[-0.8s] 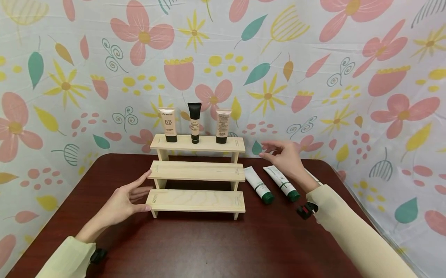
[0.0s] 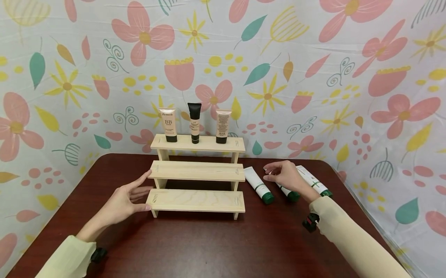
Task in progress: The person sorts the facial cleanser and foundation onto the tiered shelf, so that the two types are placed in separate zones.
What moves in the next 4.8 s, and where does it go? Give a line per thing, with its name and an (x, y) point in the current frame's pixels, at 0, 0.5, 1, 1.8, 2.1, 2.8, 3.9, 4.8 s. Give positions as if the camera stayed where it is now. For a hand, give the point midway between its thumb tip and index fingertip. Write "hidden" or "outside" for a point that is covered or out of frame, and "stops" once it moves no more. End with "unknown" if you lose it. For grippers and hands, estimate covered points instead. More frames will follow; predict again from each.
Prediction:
white cleanser tube with green cap: (259, 185) (259, 185) (258, 184) (260, 189) (260, 189) (258, 189) (262, 180) (264, 171)
right hand: (271, 173) (267, 179) (265, 181) (268, 185) (266, 186) (264, 189) (271, 181) (273, 174)

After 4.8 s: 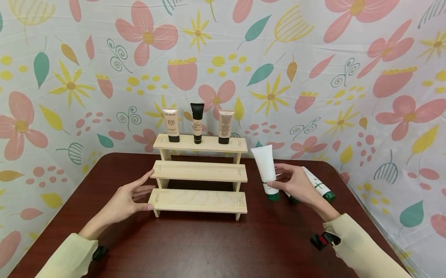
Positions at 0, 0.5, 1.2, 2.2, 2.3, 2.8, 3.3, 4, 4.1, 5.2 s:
white cleanser tube with green cap: (267, 172) (255, 171) (229, 163) (189, 155) (187, 153) (175, 149) (170, 150) stops
right hand: (275, 175) (263, 176) (236, 168) (196, 159) (194, 158) (183, 153) (177, 153) (177, 153) (177, 153) (194, 163)

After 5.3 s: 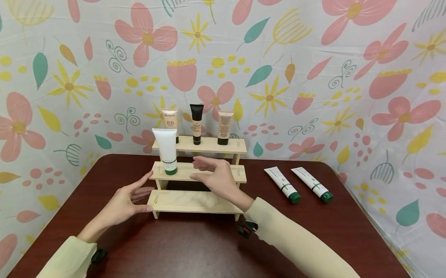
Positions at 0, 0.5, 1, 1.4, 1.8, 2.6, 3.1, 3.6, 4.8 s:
right hand: (198, 167) (235, 175) (281, 175) (292, 180) (291, 179) (291, 187) (289, 184) (288, 185) (287, 191)

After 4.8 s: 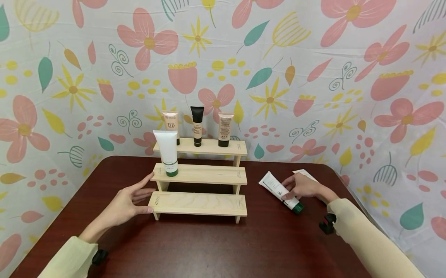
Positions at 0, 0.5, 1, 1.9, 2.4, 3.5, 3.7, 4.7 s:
white cleanser tube with green cap: (281, 192) (279, 190) (277, 182) (263, 171) (239, 165) (202, 152) stops
right hand: (288, 193) (287, 190) (286, 182) (270, 172) (247, 166) (208, 153) stops

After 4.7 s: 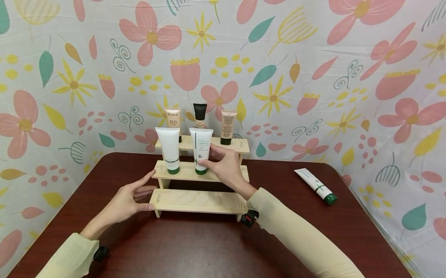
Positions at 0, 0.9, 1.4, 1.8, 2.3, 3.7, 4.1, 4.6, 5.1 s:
right hand: (209, 152) (230, 164) (262, 178) (285, 186) (308, 191) (325, 180) (323, 181) (320, 184) (318, 186)

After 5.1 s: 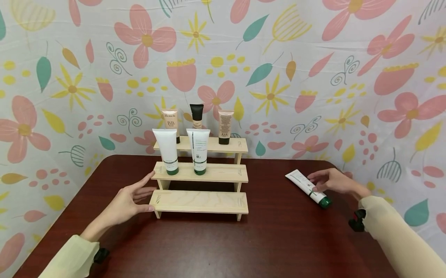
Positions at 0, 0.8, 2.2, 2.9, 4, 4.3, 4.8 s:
white cleanser tube with green cap: (308, 188) (305, 189) (293, 188) (281, 186) (260, 164) (251, 157) (231, 152)
right hand: (318, 184) (315, 186) (303, 191) (292, 187) (271, 168) (261, 161) (241, 156)

